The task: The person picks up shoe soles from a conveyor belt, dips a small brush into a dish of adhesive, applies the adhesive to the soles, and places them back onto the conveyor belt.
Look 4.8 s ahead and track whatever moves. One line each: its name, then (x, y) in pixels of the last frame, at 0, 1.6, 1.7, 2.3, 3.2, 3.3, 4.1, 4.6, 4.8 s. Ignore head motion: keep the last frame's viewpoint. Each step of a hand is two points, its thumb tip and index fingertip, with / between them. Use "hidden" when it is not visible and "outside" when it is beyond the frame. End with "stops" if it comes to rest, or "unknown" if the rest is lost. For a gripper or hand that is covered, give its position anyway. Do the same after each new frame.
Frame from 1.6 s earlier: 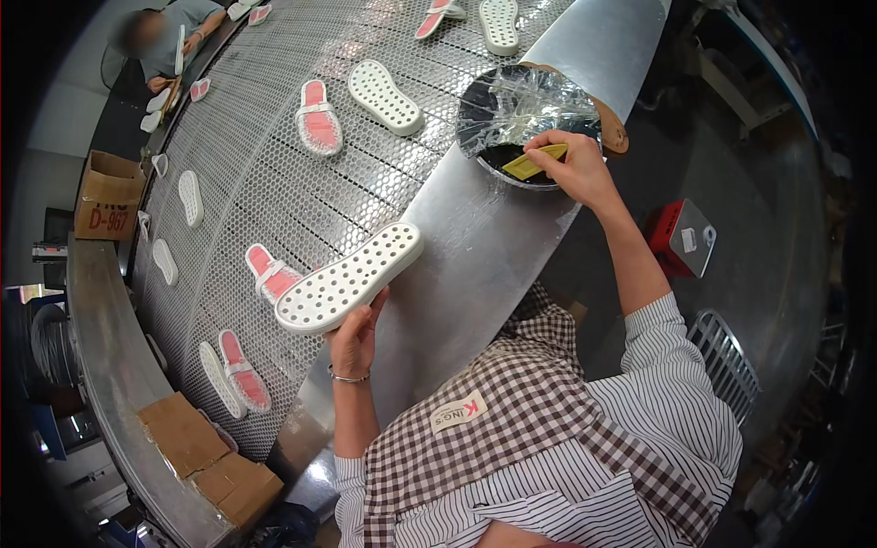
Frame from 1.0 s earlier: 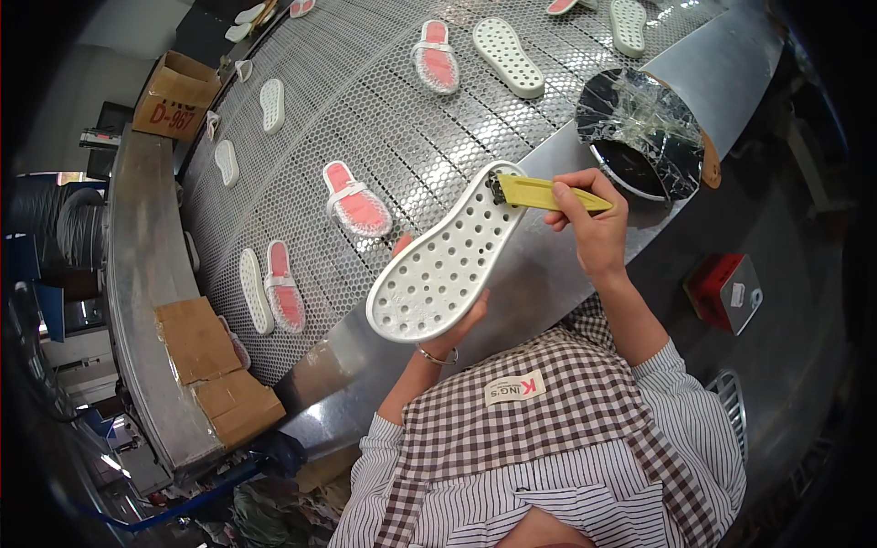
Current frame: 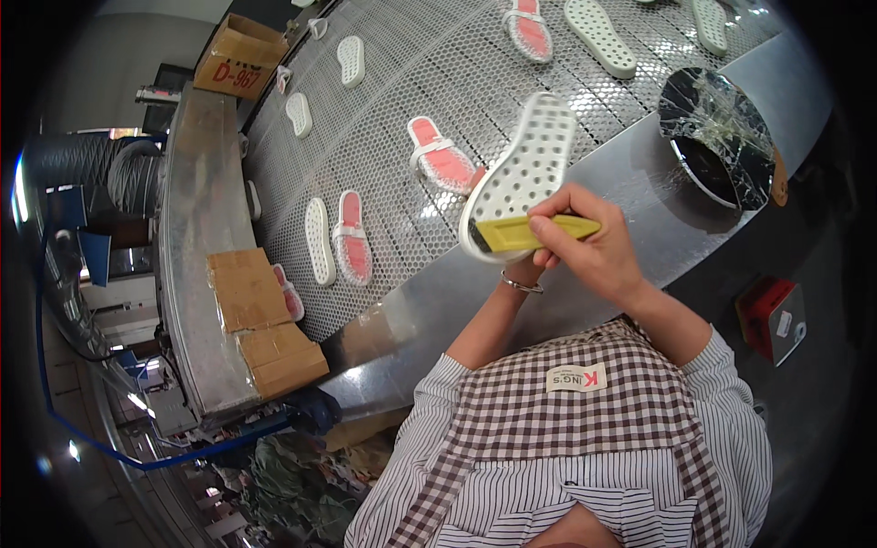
yellow glue brush: (534, 232) (512, 229) (510, 237) (622, 215) (708, 192) (708, 192) (604, 202) (556, 241) (531, 287)
white perforated shoe sole: (521, 175) (518, 221) (515, 214) (524, 100) stops
white perforated shoe sole: (319, 241) (319, 241) (319, 241) (322, 244) (376, 223) (393, 222) (543, 254) (533, 248) (506, 233)
left hand: (533, 223)/(539, 232) (473, 204)/(522, 191) (470, 196)/(517, 181) (323, 221)/(315, 218) (358, 242)/(385, 216) (372, 240)/(400, 214) (504, 249)/(551, 248) (503, 243)/(542, 240) (488, 229)/(528, 221)
right hand: (542, 219)/(539, 219) (545, 215)/(535, 210) (546, 232)/(534, 228) (631, 216)/(631, 207) (710, 184)/(710, 178) (711, 183)/(711, 177) (614, 195)/(614, 193) (563, 233)/(564, 233) (535, 276)/(537, 276)

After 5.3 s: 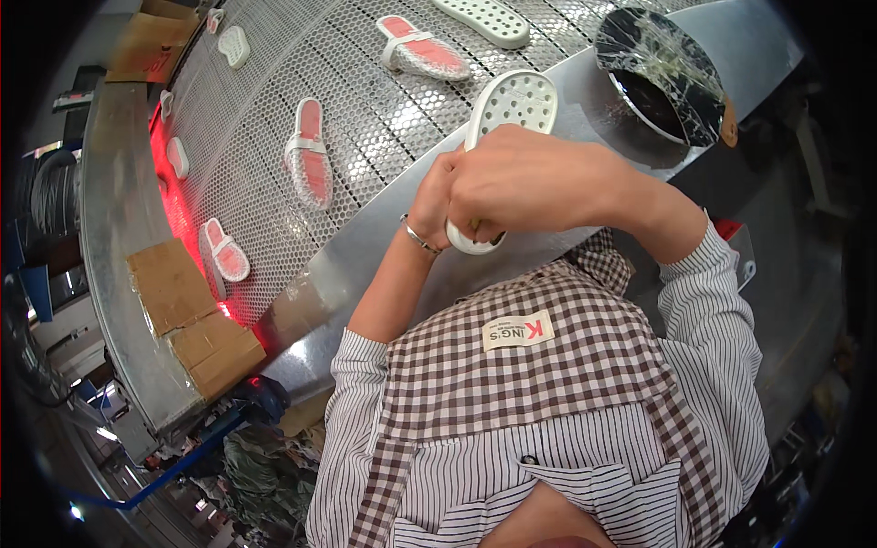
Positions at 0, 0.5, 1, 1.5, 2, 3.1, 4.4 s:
yellow glue brush: (476, 223) (516, 146) (658, 105) (665, 98) (536, 108) (417, 169) (447, 88)
white perforated shoe sole: (502, 148) (481, 174) (420, 141) (416, 147) (423, 170) (424, 117) (443, 164)
left hand: (466, 150)/(503, 144) (437, 156)/(487, 155) (427, 185)/(391, 125) (436, 193)/(403, 151) (462, 207)/(450, 181) (437, 161)/(455, 159) (390, 151)/(453, 135)
right hand: (490, 229)/(501, 216) (547, 140)/(541, 133) (664, 96)/(665, 91) (668, 84)/(663, 88) (552, 100)/(547, 100) (421, 154)/(422, 158) (476, 103)/(478, 93)

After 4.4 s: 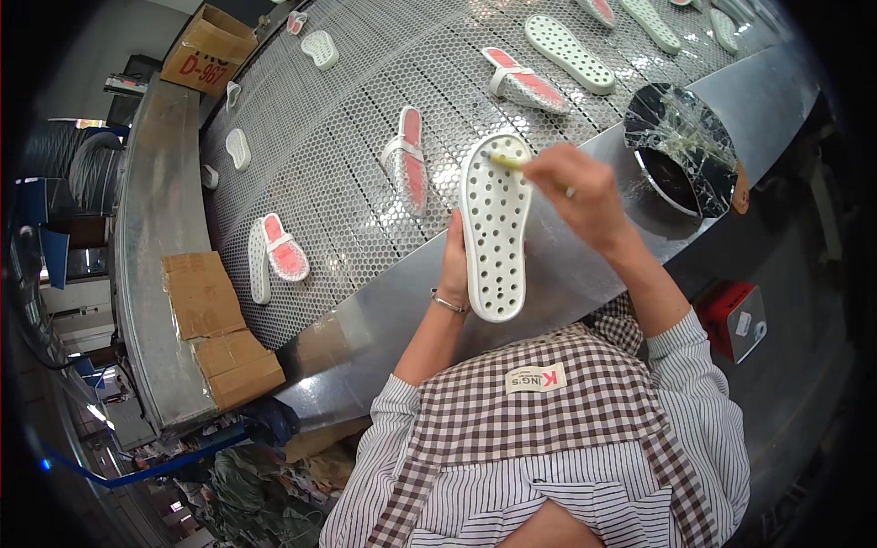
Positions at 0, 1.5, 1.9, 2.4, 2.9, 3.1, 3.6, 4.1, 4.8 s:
yellow glue brush: (513, 163) (622, 204) (601, 201) (565, 160) (675, 184) (657, 184) (656, 183) (565, 178) (514, 227)
white perforated shoe sole: (496, 227) (491, 106) stops
white perforated shoe sole: (259, 260) (261, 245) (262, 245) (265, 300) (282, 300) (395, 240) (506, 225) (505, 234) (486, 214)
left hand: (450, 208)/(507, 202) (259, 271)/(250, 270) (276, 268)/(248, 273) (278, 298)/(271, 321) (283, 310)/(296, 284) (356, 257)/(389, 219) (458, 213)/(508, 202) (463, 223)/(515, 219) (454, 204)/(499, 197)
right hand: (536, 180)/(539, 171) (642, 200)/(639, 195) (619, 195)/(617, 192) (587, 155)/(583, 143) (680, 179)/(680, 172) (661, 178)/(661, 171) (656, 174)/(654, 174) (571, 173)/(573, 169) (517, 222)/(519, 221)

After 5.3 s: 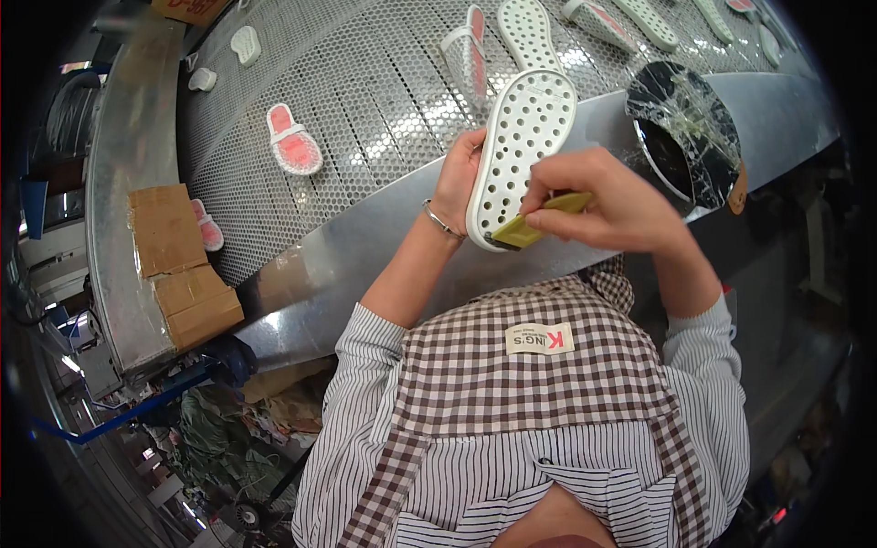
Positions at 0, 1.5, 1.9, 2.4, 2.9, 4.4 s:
yellow glue brush: (537, 221) (674, 160) (676, 159) (573, 135) (523, 149) (514, 110)
white perforated shoe sole: (518, 159) (453, 138) (444, 147) (446, 173) (458, 158) (446, 140)
left hand: (485, 132)/(533, 133) (458, 179)/(429, 120) (454, 199)/(423, 146) (483, 228)/(476, 201) (439, 179)/(469, 147) (448, 175)/(443, 121)
right hand: (533, 212)/(539, 205) (677, 153)/(677, 148) (683, 145)/(679, 147) (583, 133)/(583, 127) (533, 143)/(532, 142) (528, 94)/(523, 88)

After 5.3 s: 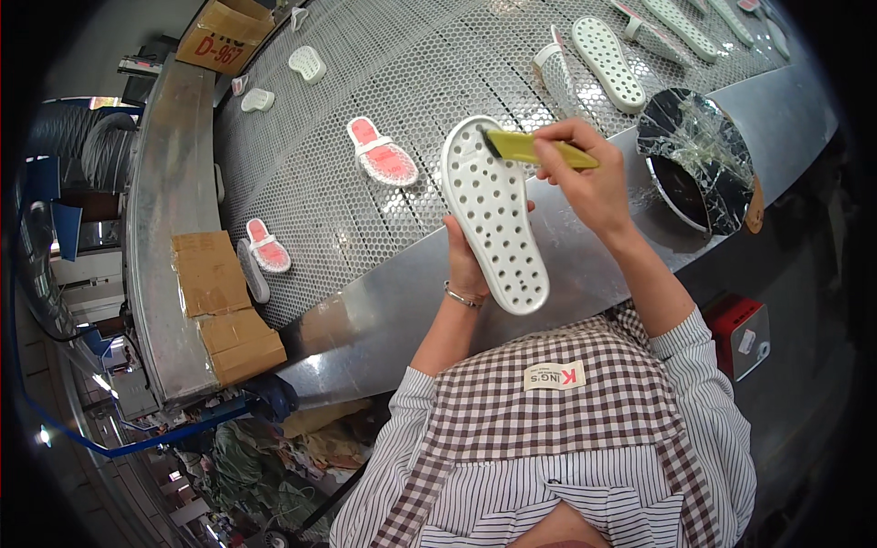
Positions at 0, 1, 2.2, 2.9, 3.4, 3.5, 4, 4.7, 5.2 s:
yellow glue brush: (539, 149) (590, 169) (536, 224) (524, 232) (504, 239) (501, 239) (518, 235) (510, 246) (633, 236)
white perforated shoe sole: (495, 215) (474, 119) stops
white perforated shoe sole: (254, 271) (254, 271) (254, 271) (254, 271) (254, 271) (254, 271) (254, 271) (258, 277) (254, 301)
left hand: (438, 214)/(504, 184) (423, 141)/(433, 138) (303, 532)/outside (323, 547)/outside outside outside (316, 272)/(304, 267) (271, 278)/(262, 293) (262, 297)/(256, 294)
right hand: (541, 149)/(540, 144) (596, 166)/(595, 159) (545, 219)/(543, 211) (532, 227)/(530, 220) (514, 230)/(512, 222) (510, 232)/(509, 224) (530, 228)/(530, 220) (520, 239)/(520, 233) (643, 231)/(643, 222)

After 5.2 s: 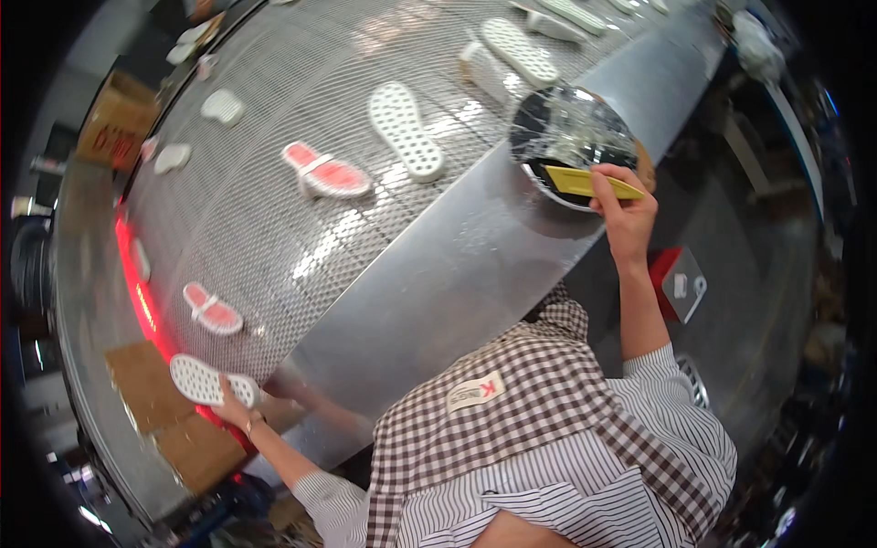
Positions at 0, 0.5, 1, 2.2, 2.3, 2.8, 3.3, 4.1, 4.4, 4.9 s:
yellow glue brush: (589, 184) (574, 181) (561, 186) (426, 242) (415, 260) (404, 330) (436, 286) (496, 205) (531, 219) (533, 210)
white perforated shoe sole: (214, 382) (318, 291) (384, 268) (403, 289) (397, 284) (374, 276) (401, 283) (358, 300) (328, 295) (331, 299)
left hand: (221, 375)/(212, 376) (283, 313)/(307, 274) (341, 278)/(377, 251) (367, 285)/(407, 267) (363, 281)/(399, 261) (351, 267)/(389, 248) (382, 304)/(411, 293) (327, 293)/(368, 272) (339, 318)/(312, 279) (343, 329)/(305, 292)
right hand: (596, 176)/(593, 170) (572, 173)/(572, 172) (561, 175)/(562, 174) (430, 235)/(431, 230) (418, 250)/(418, 247) (398, 316)/(405, 317) (389, 359)/(388, 353) (491, 209)/(491, 198) (534, 212)/(536, 204) (532, 201)/(535, 194)

